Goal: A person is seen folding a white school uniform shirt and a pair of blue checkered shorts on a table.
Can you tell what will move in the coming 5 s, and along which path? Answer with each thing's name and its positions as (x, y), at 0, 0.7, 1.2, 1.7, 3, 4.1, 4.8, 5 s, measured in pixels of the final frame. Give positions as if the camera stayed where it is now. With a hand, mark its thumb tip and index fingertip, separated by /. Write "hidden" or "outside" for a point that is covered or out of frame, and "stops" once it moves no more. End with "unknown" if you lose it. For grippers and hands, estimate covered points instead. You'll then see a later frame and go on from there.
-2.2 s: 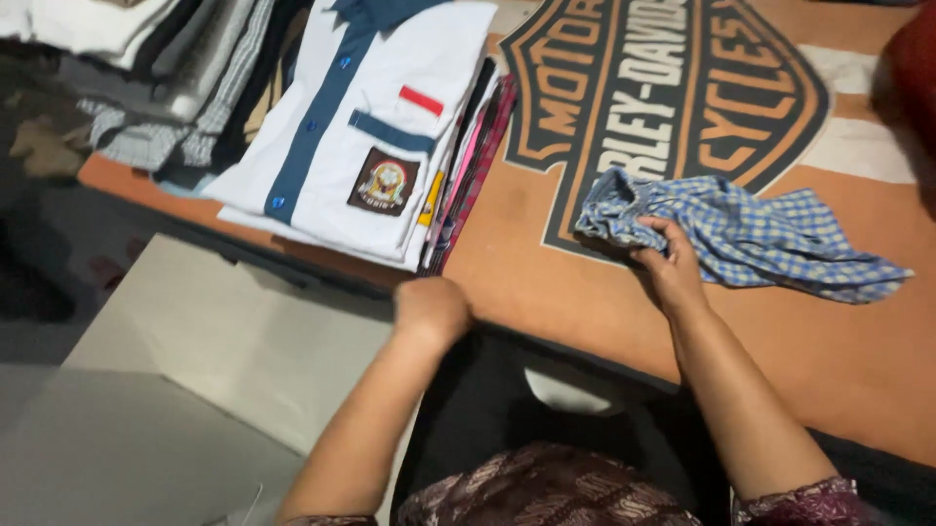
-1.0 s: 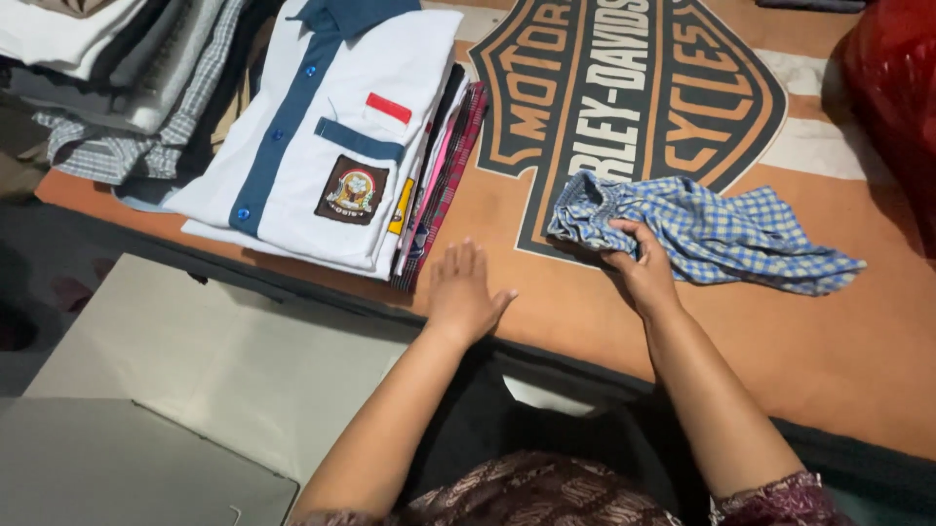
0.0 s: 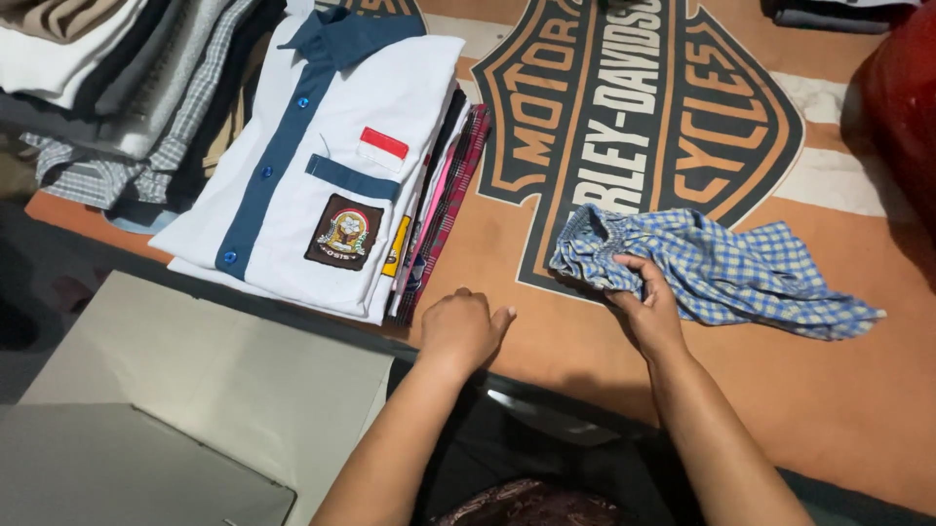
blue checkered shorts: (708, 272) (694, 269) (696, 269) (700, 266) (700, 311) (679, 310) (685, 304) (698, 303)
left hand: (511, 313)/(483, 310) (595, 299)/(589, 253) (592, 275)/(585, 231) (610, 282)/(560, 215) (555, 332)/(594, 339) (563, 333)/(590, 340) (567, 330)/(593, 338) (563, 330)/(593, 319)
right hand: (605, 297)/(615, 258) (607, 300)/(617, 260) (612, 294)/(621, 258) (690, 281)/(717, 240) (715, 258)/(715, 240) (666, 184)/(665, 182) (741, 263)/(767, 234) (773, 277)/(798, 246)

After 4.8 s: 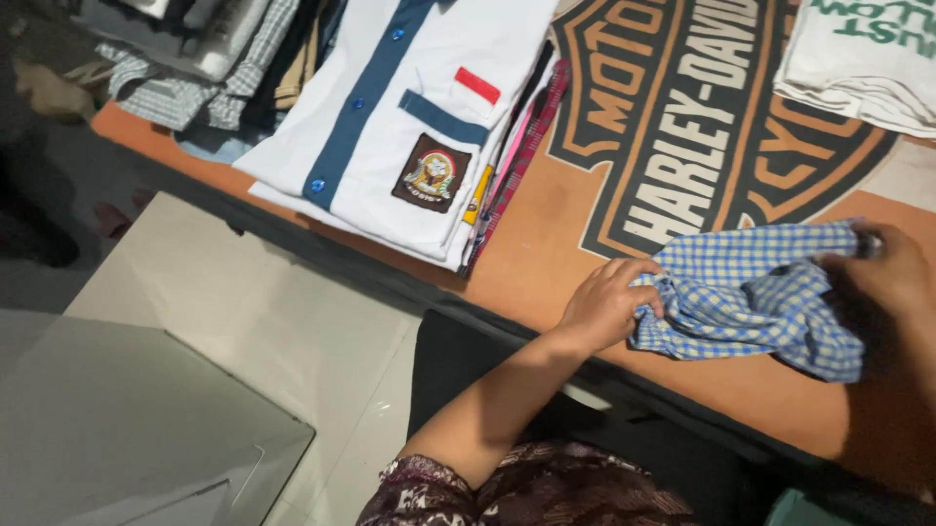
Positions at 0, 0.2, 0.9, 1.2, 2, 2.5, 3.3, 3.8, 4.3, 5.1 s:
blue checkered shorts: (750, 292) (762, 293) (744, 272) (799, 250) (786, 262) (783, 264) (782, 245) (832, 190) outside (719, 225)
left hand: (625, 305)/(654, 315) (620, 304)/(656, 296) (616, 229)/(615, 217) (612, 213)/(623, 176) (703, 285)/(701, 208) (680, 269)/(681, 235) (694, 185)/(706, 178) (712, 123)/(735, 112) unknown
right hand: (813, 257)/(846, 230) (841, 276)/(873, 247) (840, 345)/(833, 321) outside (768, 248)/(778, 231) (876, 258)/(904, 230) (862, 253)/(866, 231) outside outside (716, 364)/(724, 350)

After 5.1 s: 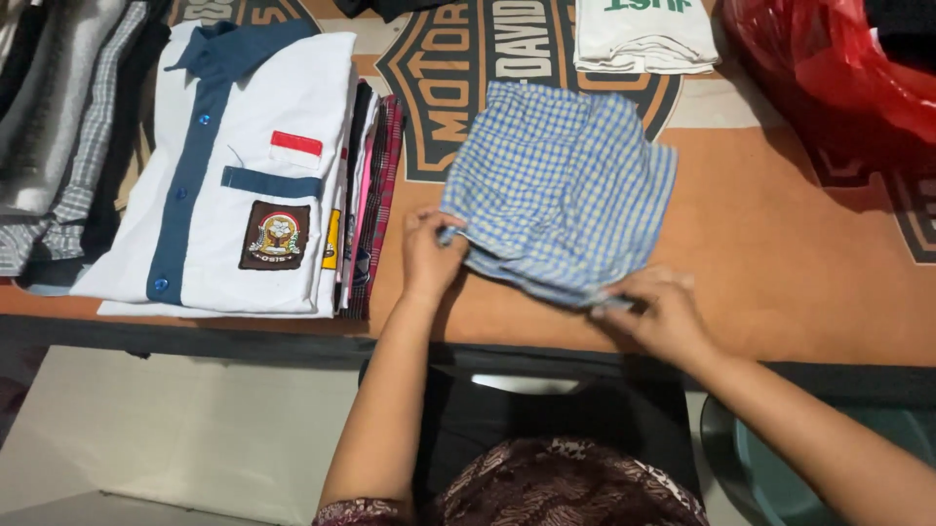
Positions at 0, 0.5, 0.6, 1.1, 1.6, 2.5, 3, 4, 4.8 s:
blue checkered shorts: (559, 196) (537, 210) (536, 211) (565, 216) (560, 224) (582, 218) (545, 195) (551, 199) (700, 140)
left hand: (457, 243)/(460, 229) (463, 247)/(452, 241) (468, 252)/(452, 241) (473, 254)/(457, 241) (512, 351)/(515, 300) (470, 291)/(471, 279) (434, 258)/(428, 246) (460, 261)/(439, 230) (506, 135)/(530, 116)
right hand: (600, 315)/(601, 300) (652, 205)/(680, 193) (643, 214)/(669, 203) (725, 256)/(734, 233) (708, 264)/(705, 239) (740, 181)/(746, 165) (589, 98)/(594, 91) (606, 118)/(612, 103) (873, 114)/(897, 92)

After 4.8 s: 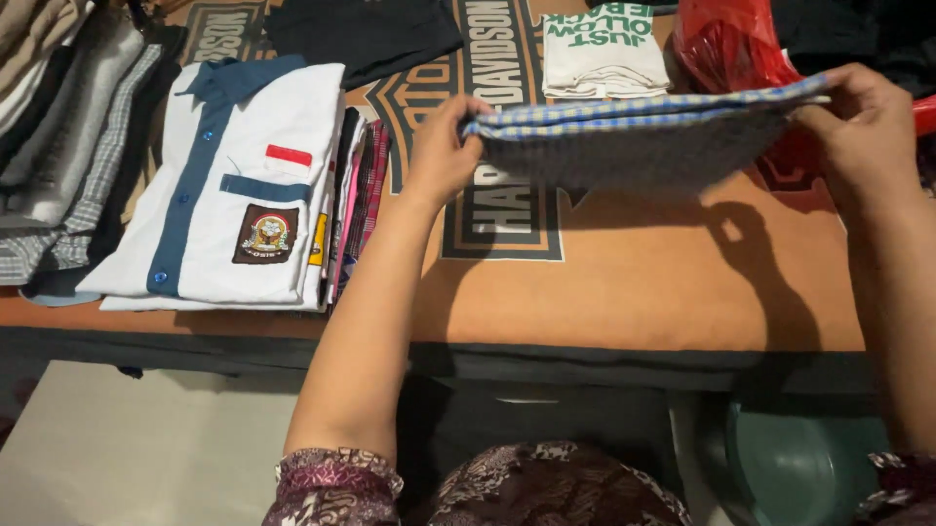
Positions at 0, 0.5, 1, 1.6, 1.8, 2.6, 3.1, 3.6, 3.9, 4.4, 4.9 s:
blue checkered shorts: (636, 139) (573, 213) (561, 225) (559, 223) (559, 223) (559, 223) (559, 223) (562, 226) (562, 228) (566, 231) (591, 235)
left hand: (470, 141)/(490, 124) (467, 256)/(471, 244) (530, 236)/(521, 201) (561, 265)/(523, 205) (560, 267)/(524, 204) (562, 268)/(523, 205) (562, 268)/(523, 204) (562, 269)/(523, 206) (568, 250)/(528, 205) (580, 203)/(564, 175) (618, 208)/(606, 187)
right hand: (786, 116)/(801, 96) (672, 282)/(677, 269) (594, 226)/(595, 212) (593, 204)/(613, 173) (556, 215)/(558, 189) (579, 208)/(600, 177) (628, 222)/(657, 197) (639, 245)/(659, 251) (639, 230)/(644, 226) (637, 236)/(643, 213) (647, 214)/(651, 177)

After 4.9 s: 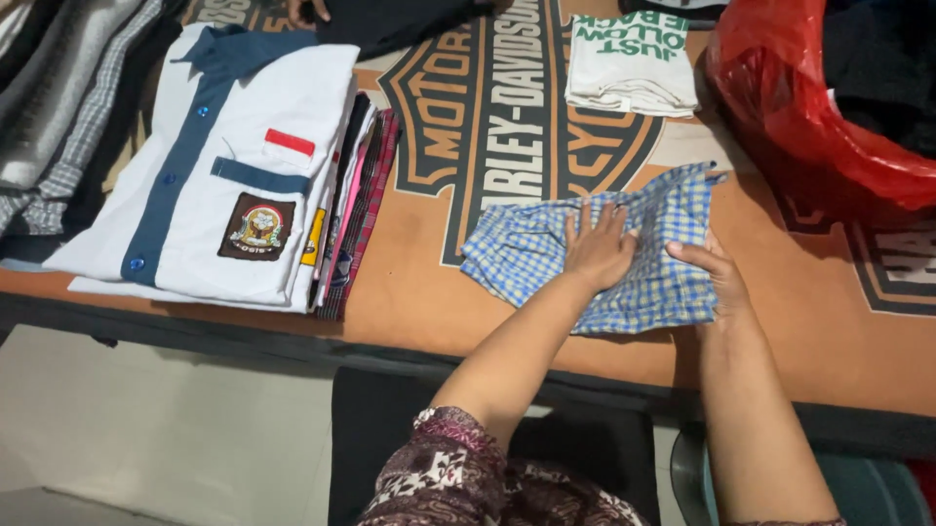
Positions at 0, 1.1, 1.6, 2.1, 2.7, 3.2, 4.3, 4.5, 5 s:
blue checkered shorts: (603, 260) (552, 233) (545, 242) stops
left hand: (632, 233)/(622, 208) (500, 207)/(498, 210) (492, 244)/(499, 207) (538, 272)/(517, 216) (536, 276)/(515, 218) (542, 272)/(514, 216) (540, 271)/(510, 211) (540, 271)/(508, 208) (532, 258)/(507, 208)
right hand: (666, 248)/(673, 208) (510, 241)/(543, 205) (529, 289)/(544, 235) (534, 259)/(537, 224) (514, 212)/(527, 188) (534, 202)/(549, 182) (512, 201)/(520, 177) (513, 200)/(523, 178) (558, 211)/(588, 181)

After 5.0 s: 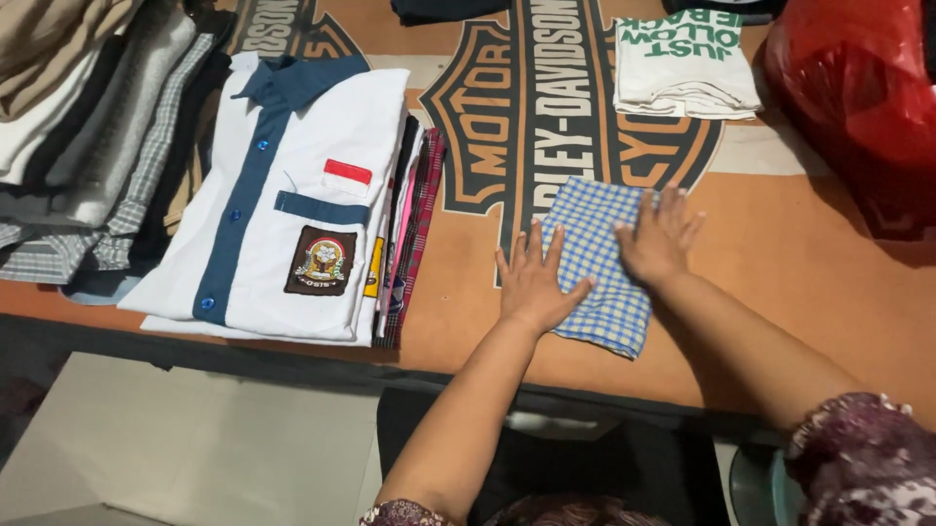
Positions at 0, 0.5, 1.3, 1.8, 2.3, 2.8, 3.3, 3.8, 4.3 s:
blue checkered shorts: (598, 266) (598, 266) (599, 268) (602, 268) (602, 272) (623, 277) (603, 273) (587, 286) (576, 297)
left hand: (591, 281)/(561, 228) (563, 271)/(561, 228) (552, 262)/(524, 253) (556, 258)/(523, 248) (569, 264)/(539, 242) (623, 294)/(618, 284) (563, 271)/(535, 251) (549, 283)/(524, 253) (524, 300)/(555, 256)
right hand: (613, 227)/(643, 194) (584, 306)/(607, 260) (623, 265)/(642, 266) (623, 278)/(642, 272) (625, 281)/(644, 272) (645, 278)/(650, 268) (632, 282)/(648, 272) (631, 280)/(639, 276) (615, 277)/(620, 269)

